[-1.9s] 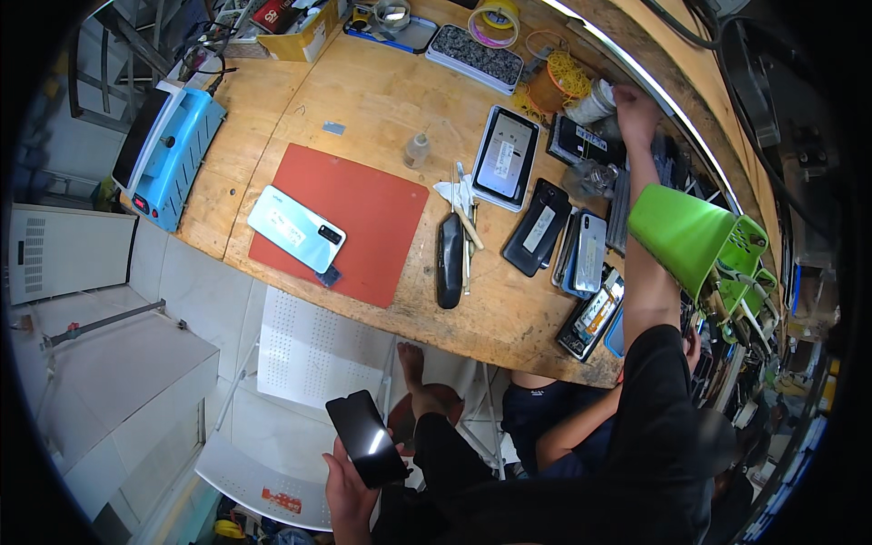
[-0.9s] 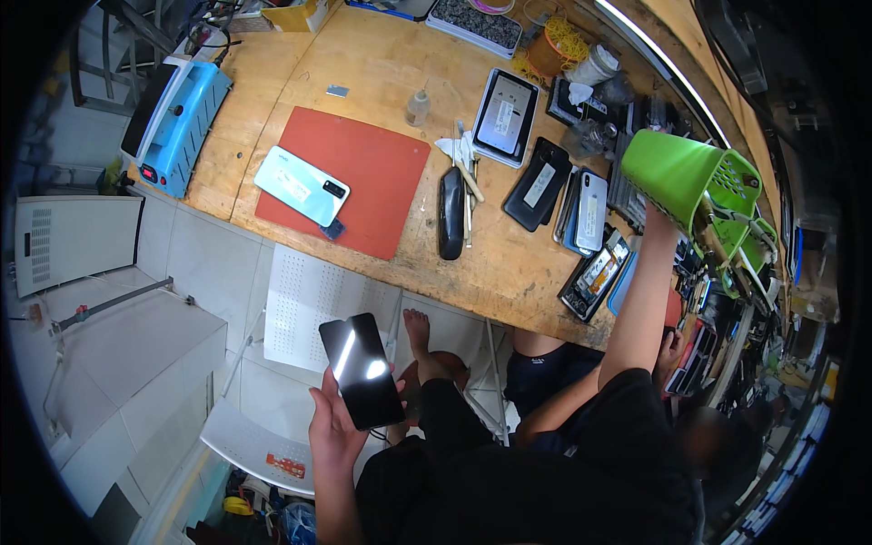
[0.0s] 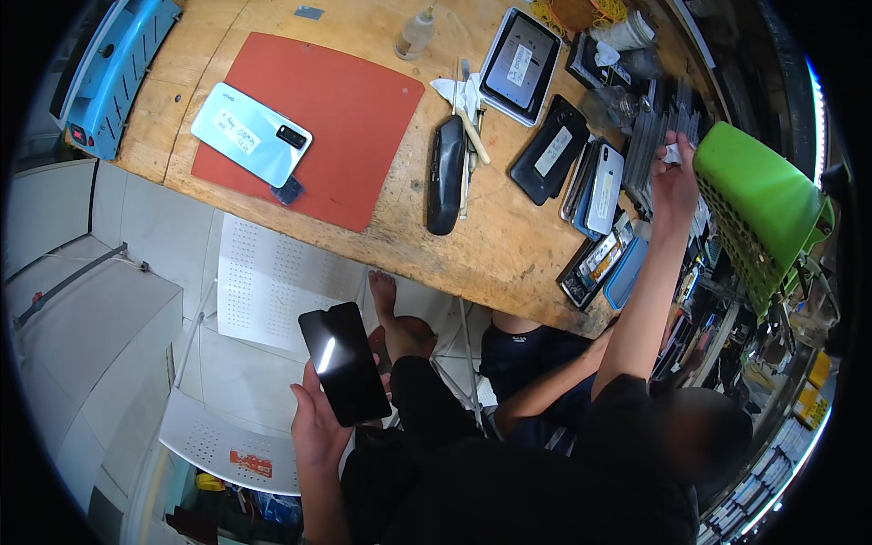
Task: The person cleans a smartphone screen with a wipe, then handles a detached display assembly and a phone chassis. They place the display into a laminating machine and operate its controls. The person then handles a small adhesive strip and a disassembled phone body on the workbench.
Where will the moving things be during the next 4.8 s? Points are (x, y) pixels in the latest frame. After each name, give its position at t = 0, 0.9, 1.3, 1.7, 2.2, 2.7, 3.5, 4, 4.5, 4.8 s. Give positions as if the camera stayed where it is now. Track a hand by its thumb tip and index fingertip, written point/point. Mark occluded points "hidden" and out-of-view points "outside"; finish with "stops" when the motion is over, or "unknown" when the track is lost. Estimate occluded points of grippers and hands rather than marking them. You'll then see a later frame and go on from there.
black phone display assembly: (345, 364) (343, 355) (348, 357) (348, 357) (343, 356) (314, 337) (312, 438) (313, 436) (311, 423) (304, 429)
small white wipe: (672, 154) (649, 112) (644, 114) (643, 113) (647, 108) (584, 158) (304, 455) (324, 473) (348, 465) (322, 470)
left hand: (285, 381)/(332, 341) (282, 375)/(330, 333) (284, 375)/(330, 333) (285, 377)/(327, 334) (284, 374)/(323, 330) (244, 349)/(308, 307) (258, 437)/(304, 408) (258, 436)/(310, 404) (271, 424)/(310, 395) (258, 430)/(300, 399)
right hand: (686, 143)/(679, 138) (649, 122)/(655, 114) (642, 121)/(646, 112) (641, 120)/(645, 113) (656, 116)/(650, 102) (587, 166)/(584, 152) (332, 469)/(301, 459) (351, 482)/(321, 479) (373, 477)/(341, 471) (349, 480)/(317, 474)

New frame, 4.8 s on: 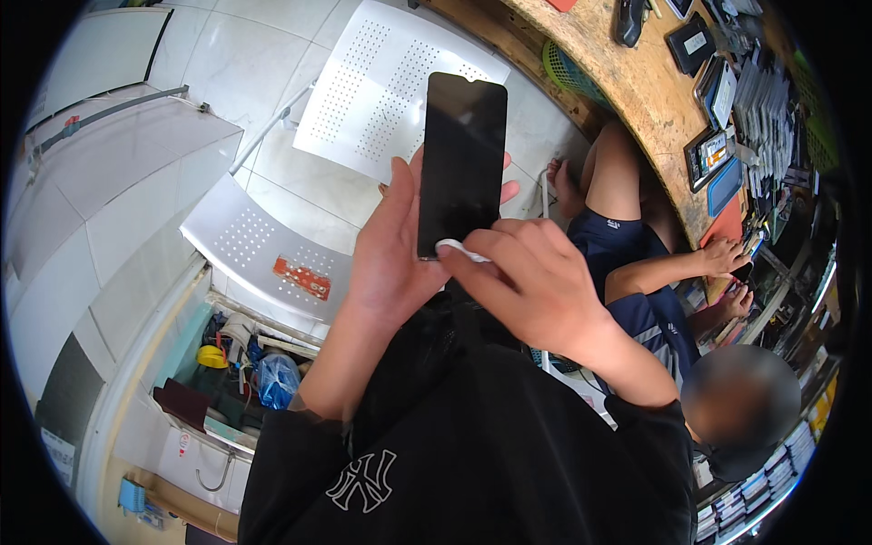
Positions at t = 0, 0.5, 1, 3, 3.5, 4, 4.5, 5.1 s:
black phone display assembly: (462, 168) (461, 166) (461, 175) (479, 194) (492, 203) (500, 201) (513, 203) (516, 215)
small white wipe: (455, 248) (441, 248) (487, 270) (529, 184) (539, 108) (482, 217) (479, 267) (570, 137)
left hand: (391, 153)/(467, 130) (411, 157)/(464, 134) (406, 160)/(472, 143) (438, 179)/(489, 165) (447, 184)/(500, 172) (436, 182)/(488, 170) (447, 171)/(509, 172) (441, 183)/(516, 183)
right hand: (482, 277)/(452, 248) (473, 280)/(440, 252) (511, 292)/(483, 271) (567, 190)/(540, 155) (564, 151)/(532, 112) (510, 242)/(478, 214) (508, 282)/(484, 259) (590, 165)/(569, 136)

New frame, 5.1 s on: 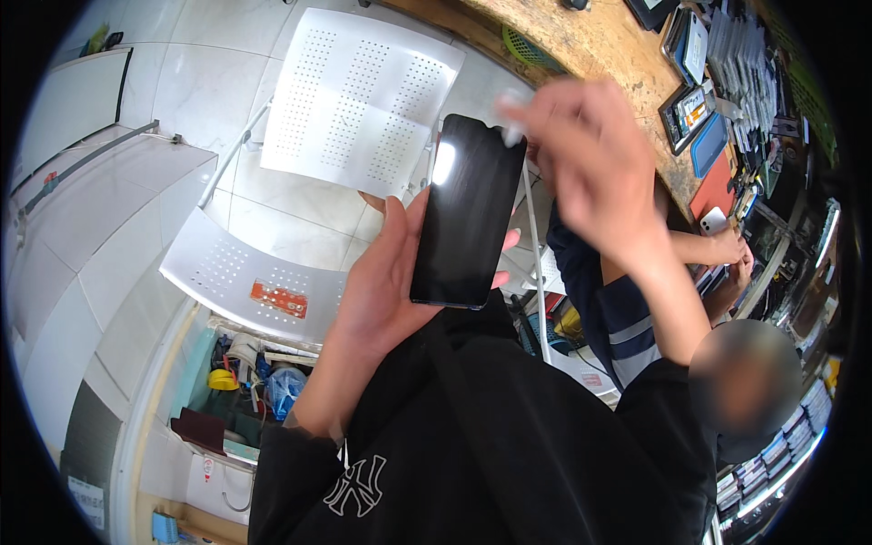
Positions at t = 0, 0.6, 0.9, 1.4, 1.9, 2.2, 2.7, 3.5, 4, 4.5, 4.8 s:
black phone display assembly: (469, 213) (444, 227) (439, 308) (476, 382) (471, 396) (446, 398) (430, 411) (420, 405) (417, 401) (420, 403) (430, 413)
small white wipe: (512, 120) (566, 53) (578, 203) (560, 361) (533, 393) (506, 399) (435, 448) (412, 434) (417, 429) (424, 442) (467, 408)
left hand: (382, 192)/(467, 177) (359, 203)/(456, 182) (389, 295)/(466, 272) (448, 377)/(500, 361) (447, 395)/(485, 383) (423, 397)/(458, 386) (409, 407)/(439, 404) (397, 398)/(427, 400) (397, 399)/(426, 390) (397, 402)/(428, 390) (409, 411)/(440, 403)
right hand: (541, 146)/(509, 119) (585, 71)/(572, 53) (593, 226)/(591, 207) (565, 369)/(567, 364) (538, 398)/(539, 393) (510, 405)/(511, 398) (447, 447)/(441, 451) (430, 434)/(421, 437) (437, 429)/(425, 433) (442, 438)/(434, 444) (476, 413)/(472, 413)

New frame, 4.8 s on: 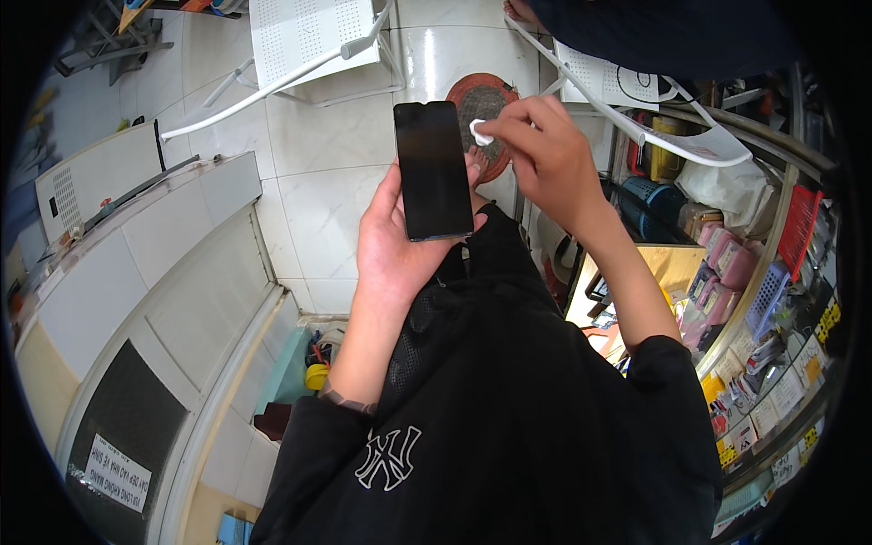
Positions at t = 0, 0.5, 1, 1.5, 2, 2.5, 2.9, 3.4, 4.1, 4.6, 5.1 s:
black phone display assembly: (435, 170) (458, 173) (455, 176) (440, 183) (444, 186) (454, 186) (455, 183) (450, 182) (470, 183) (470, 202) (489, 208)
small white wipe: (481, 132) (477, 186) (444, 226) (428, 204) (451, 110) (479, 90) (434, 166) (495, 100) (514, 131) (532, 161) (544, 172)
left hand: (393, 167)/(440, 144) (413, 165)/(471, 148) (412, 174)/(461, 161) (405, 181)/(451, 167) (410, 182)/(457, 166) (417, 181)/(472, 168) (412, 180)/(464, 164) (411, 177)/(466, 165) (445, 174)/(482, 169) (449, 194)/(482, 190) (489, 208)/(490, 176)
right hand: (512, 150)/(489, 132) (511, 190)/(486, 182) (480, 217)/(455, 222) (466, 196)/(434, 196) (468, 127)/(448, 117) (495, 92)/(475, 84) (475, 156)/(447, 152) (510, 104)/(497, 95) (523, 141)/(519, 132) (538, 173)/(536, 165) (552, 188)/(551, 177)

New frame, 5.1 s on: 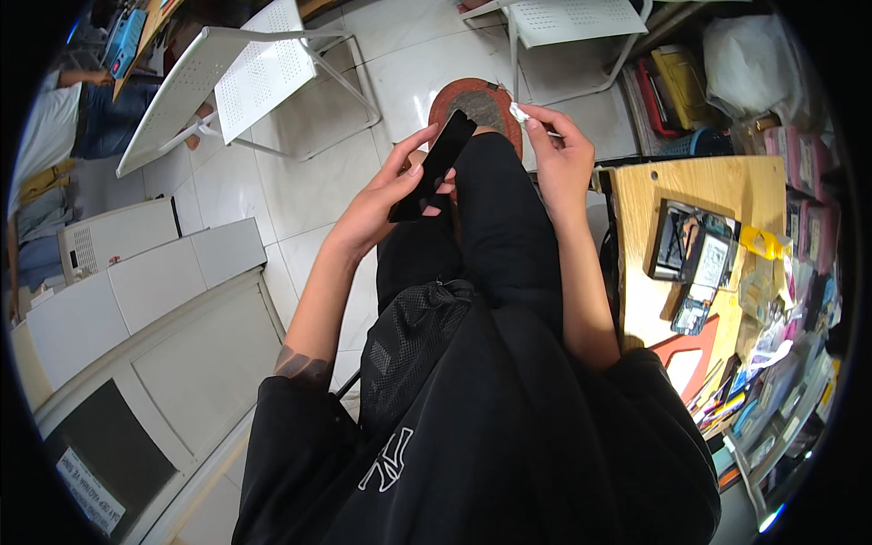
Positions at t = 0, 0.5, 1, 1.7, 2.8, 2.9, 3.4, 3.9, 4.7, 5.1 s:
black phone display assembly: (433, 168) (490, 216) (521, 320) (521, 347) (524, 343) (526, 342) (521, 336) stops
small white wipe: (519, 113) (699, 194) (723, 225) stops
black-rimmed clear screen glass: (710, 253) (710, 253) (710, 253) (710, 253) (710, 253) (710, 253) (711, 241) (757, 301) (561, 298) (553, 297)
left hand: (422, 158)/(432, 131) (463, 248)/(491, 197) (506, 340)/(544, 298) (506, 372)/(571, 303) (509, 367)/(574, 315) (520, 361)/(574, 315) (542, 278)/(563, 263) (541, 267)/(554, 252) (553, 264)/(595, 236) (553, 287)/(593, 252)
right hand: (529, 118)/(521, 104) (708, 215)/(708, 197) (728, 260)/(732, 242) (727, 324)/(739, 311) (734, 302)/(748, 286) (736, 301)/(748, 283) (740, 269)/(745, 261) (787, 351)/(793, 341) (649, 280)/(662, 259) (619, 271)/(634, 271)

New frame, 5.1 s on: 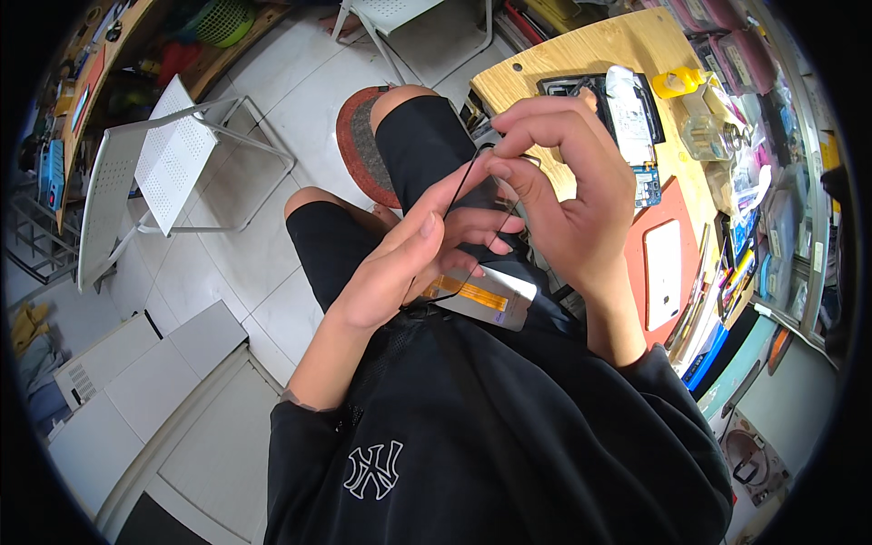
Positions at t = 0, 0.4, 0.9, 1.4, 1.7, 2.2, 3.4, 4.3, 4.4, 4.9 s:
black-rimmed clear screen glass: (466, 228) (467, 229) (460, 225) (459, 221) (459, 219) (451, 189) (341, 134) (278, 122) (280, 123) (309, 134)
clear backing film: hidden hidden hidden hidden (486, 186) (479, 188) (397, 232) hidden hidden hidden
left hand: (430, 203)/(482, 163) (438, 209)/(475, 162) (446, 212)/(477, 159) (450, 214)/(482, 160) (451, 218)/(482, 162) (433, 204)/(462, 147) (348, 173)/(297, 105) (319, 166)/(229, 106) (321, 167)/(231, 105) (348, 180)/(259, 105)
right hand: (502, 157)/(510, 144) (514, 159)/(508, 149) (511, 154)/(511, 147) (499, 151)/(508, 143) (504, 146)/(506, 137) (502, 158)/(495, 148) (457, 246)/(436, 244) (652, 266)/(664, 240) (604, 289)/(616, 259) (512, 331)/(519, 265)

